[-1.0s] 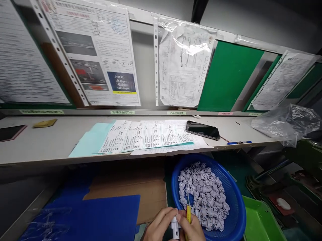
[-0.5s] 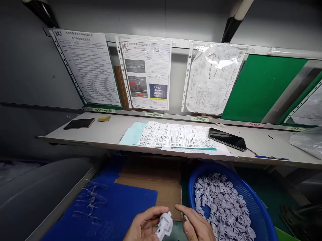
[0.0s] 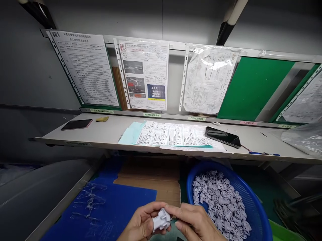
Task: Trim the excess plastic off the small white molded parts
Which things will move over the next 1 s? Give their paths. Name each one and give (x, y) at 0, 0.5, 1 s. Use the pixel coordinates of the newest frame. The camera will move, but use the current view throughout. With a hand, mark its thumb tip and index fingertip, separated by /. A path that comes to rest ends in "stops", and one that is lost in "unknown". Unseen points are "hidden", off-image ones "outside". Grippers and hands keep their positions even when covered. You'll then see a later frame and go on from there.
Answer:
left hand: (154, 220)/(165, 206) (154, 226)/(166, 212) (157, 237)/(168, 205)
right hand: (179, 223)/(168, 204) (176, 223)/(164, 214) (173, 221)/(177, 217)

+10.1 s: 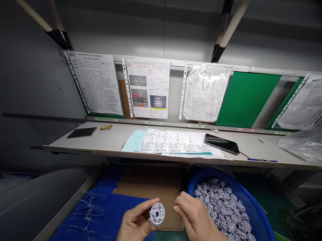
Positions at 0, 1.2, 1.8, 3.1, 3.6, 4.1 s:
white molded plastic part: (157, 214) (158, 209) (160, 214) outside (153, 228) hidden
yellow-handled trimming knife: hidden hidden (177, 221) (180, 234) (186, 218) (188, 221)
left hand: (159, 223)/(157, 202) (159, 213)/(156, 199) (164, 222)/(161, 202) outside/(150, 223) outside/(160, 211) unknown
right hand: (175, 208)/(177, 215) (167, 233)/outside (159, 223)/(159, 206) outside (153, 239)/(168, 235) (156, 228)/(165, 237)

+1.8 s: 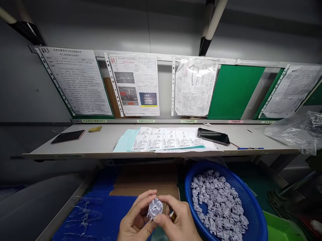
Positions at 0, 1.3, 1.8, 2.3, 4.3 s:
white molded plastic part: (155, 210) outside (149, 224) hidden outside
yellow-handled trimming knife: (172, 214) (174, 228) (181, 210) (183, 212) hidden
left hand: (159, 217)/(155, 199) outside/(145, 220) outside/(155, 207) unknown
right hand: (154, 219)/(154, 202) outside (149, 235)/(164, 229) (151, 224)/(162, 231) (170, 229)/(168, 239)

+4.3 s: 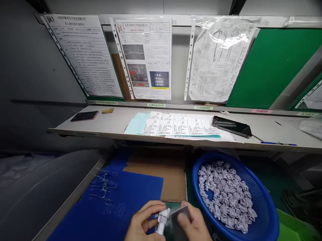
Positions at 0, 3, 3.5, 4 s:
white molded plastic part: (163, 222) hidden hidden (163, 188)
red and gray sanding pad: (180, 218) (181, 171) (181, 169) (169, 176)
right hand: (176, 209)/(174, 217) (174, 165)/(181, 175) (175, 162)/(184, 172) (167, 194)/(165, 170)

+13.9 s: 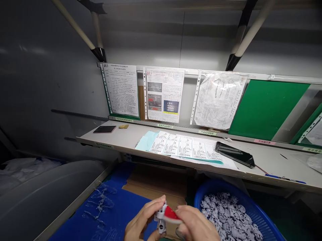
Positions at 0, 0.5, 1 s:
white molded plastic part: hidden (148, 223) (159, 228)

